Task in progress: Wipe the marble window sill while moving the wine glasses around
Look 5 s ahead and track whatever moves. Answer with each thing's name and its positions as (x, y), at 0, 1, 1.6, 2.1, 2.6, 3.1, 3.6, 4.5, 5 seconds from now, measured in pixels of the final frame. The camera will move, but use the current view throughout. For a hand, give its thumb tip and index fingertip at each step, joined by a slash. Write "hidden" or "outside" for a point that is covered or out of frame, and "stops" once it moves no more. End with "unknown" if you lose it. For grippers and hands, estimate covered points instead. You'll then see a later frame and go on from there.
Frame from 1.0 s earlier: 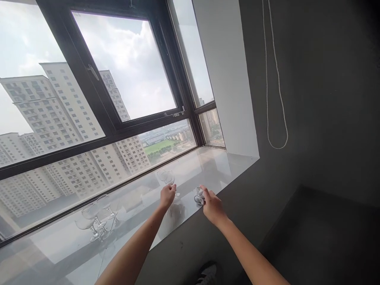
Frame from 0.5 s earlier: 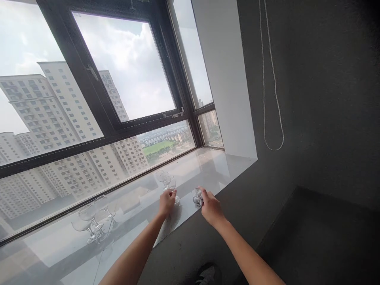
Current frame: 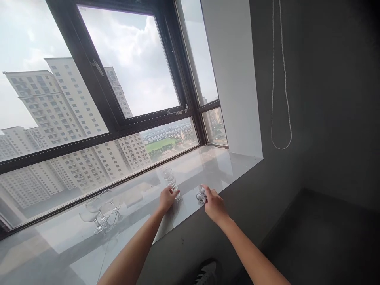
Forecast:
crumpled grey cloth: (201, 195) (201, 196) (202, 196) (202, 195) (197, 195) (172, 206) (163, 207) (176, 191) (194, 189)
clear wine glass: (93, 219) (90, 229) (118, 212) (150, 211) (158, 213) (164, 217) (156, 216) (145, 198) (154, 185)
left hand: (179, 190)/(175, 193) (105, 217)/(84, 225) (132, 205)/(125, 205) (163, 208)/(156, 209) (170, 216)/(162, 212) (174, 221)/(164, 215) (164, 218)/(157, 213) (147, 189)/(150, 193) (159, 189)/(158, 187)
right hand: (209, 199)/(202, 186) (208, 200)/(203, 188) (208, 200)/(203, 188) (209, 200)/(203, 188) (203, 198)/(199, 187) (181, 208)/(172, 194) (170, 210)/(161, 194) (174, 193)/(179, 183) (197, 192)/(197, 183)

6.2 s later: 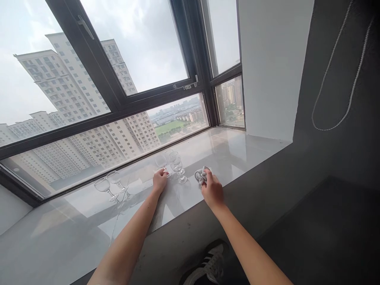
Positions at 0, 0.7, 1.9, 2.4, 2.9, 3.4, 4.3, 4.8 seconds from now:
crumpled grey cloth: (201, 176) (201, 176) (201, 176) (201, 178) (201, 178) (200, 178) (201, 180) (191, 185)
clear wine glass: (107, 190) (107, 190) (107, 190) (107, 190) (104, 191) (119, 195) (176, 188) (180, 189)
left hand: (166, 174)/(167, 171) (175, 176)/(176, 176) (177, 176)/(178, 175) (117, 202)/(116, 210) (113, 189)/(103, 191) (129, 190)/(125, 189) (178, 192)/(178, 188) (178, 193)/(178, 188)
right hand: (206, 181)/(203, 172) (205, 181)/(203, 172) (206, 181)/(203, 172) (205, 182)/(203, 173) (206, 182)/(203, 173) (205, 182)/(202, 174) (203, 184)/(203, 173) (196, 191)/(194, 174)

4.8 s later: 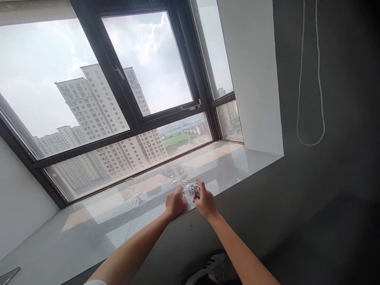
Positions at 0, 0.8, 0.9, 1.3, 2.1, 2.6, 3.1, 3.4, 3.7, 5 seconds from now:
crumpled grey cloth: (194, 189) (191, 197) (191, 197) (189, 190) (198, 188) (198, 189) (198, 190) (198, 190) (201, 191) (176, 190)
clear wine glass: (185, 194) (185, 200) (185, 200) (182, 194) (171, 187) (172, 186) (175, 185) (175, 185) (175, 180) (175, 180)
left hand: (183, 197)/(183, 193) (185, 202)/(185, 198) (185, 202)/(185, 197) (182, 197)/(182, 194) (173, 190)/(172, 188) (175, 189)/(173, 191) (179, 191)/(179, 189) (179, 191)/(179, 189) (167, 188)/(169, 189) (142, 191)/(142, 190)
right hand: (198, 194)/(196, 180) (195, 199)/(196, 178) (194, 198)/(196, 178) (193, 191)/(198, 174) (200, 189)/(204, 177) (200, 189)/(204, 177) (200, 191)/(203, 179) (200, 191)/(203, 179) (203, 191)/(205, 179) (181, 200)/(176, 176)

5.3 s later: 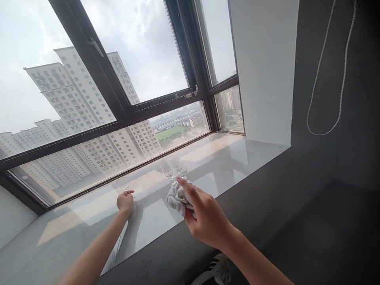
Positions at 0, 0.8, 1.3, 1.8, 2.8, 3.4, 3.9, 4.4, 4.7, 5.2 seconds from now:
crumpled grey cloth: (179, 198) (188, 191) (184, 194) (194, 192) (191, 202) (189, 195) (186, 197) (196, 191) (204, 189) (207, 189)
clear wine glass: (124, 190) (164, 191) (168, 198) (176, 197) (182, 208) (180, 206) (178, 202) (170, 195) stops
left hand: (131, 197)/(133, 192) (168, 196)/(165, 190) (171, 200)/(171, 199) (172, 202)/(174, 201) (175, 209)/(178, 210) (178, 206)/(180, 205) (177, 204)/(181, 196) (172, 195)/(173, 191) (174, 194)/(174, 192) (173, 201)/(174, 198)
right hand: (186, 208)/(178, 179) (194, 200)/(192, 171) (189, 202)/(187, 176) (197, 195)/(199, 175) (197, 201)/(192, 181) (193, 200)/(189, 182) (192, 200)/(189, 181) (200, 193)/(199, 176) (207, 192)/(205, 178) (210, 191)/(208, 179)

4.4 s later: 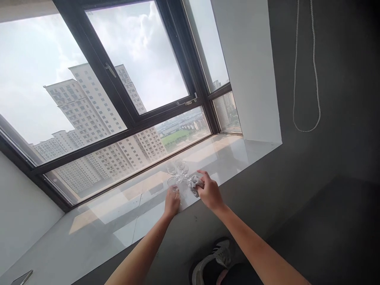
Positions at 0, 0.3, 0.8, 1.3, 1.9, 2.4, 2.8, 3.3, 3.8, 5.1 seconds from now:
crumpled grey cloth: (195, 183) (203, 183) (206, 183) stops
clear wine glass: (175, 188) (175, 188) (176, 188) (177, 187) (180, 186) (180, 186) (180, 187) (180, 186) (180, 187) (138, 198)
left hand: (177, 189)/(177, 187) (178, 189)/(179, 188) (178, 195)/(179, 193) (179, 192)/(179, 196) (187, 195)/(187, 187) (188, 194)/(187, 188) (188, 194)/(187, 188) (188, 194)/(187, 188) (188, 194)/(187, 189) (148, 207)/(149, 203)
right hand: (198, 184)/(197, 171) (206, 184)/(203, 173) (208, 185)/(207, 175) stops

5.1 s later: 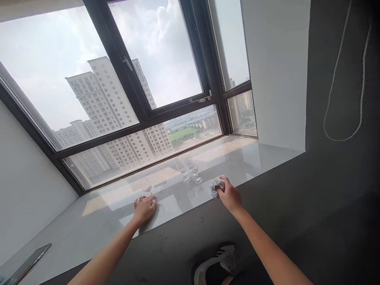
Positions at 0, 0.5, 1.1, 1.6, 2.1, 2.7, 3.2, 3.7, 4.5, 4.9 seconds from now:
clear wine glass: (195, 173) (195, 173) (195, 173) (195, 173) (195, 173) (195, 173) (195, 173) (194, 173) (157, 196) (135, 204)
clear wine glass: (186, 174) (186, 174) (186, 174) (185, 174) (156, 189) (131, 196) stops
clear wine glass: (146, 192) (135, 188) stops
left hand: (155, 201)/(156, 198) (143, 196)/(143, 195) (172, 192)/(171, 186) (186, 186)/(188, 179) (162, 201)/(165, 194) (140, 207)/(141, 201) unknown

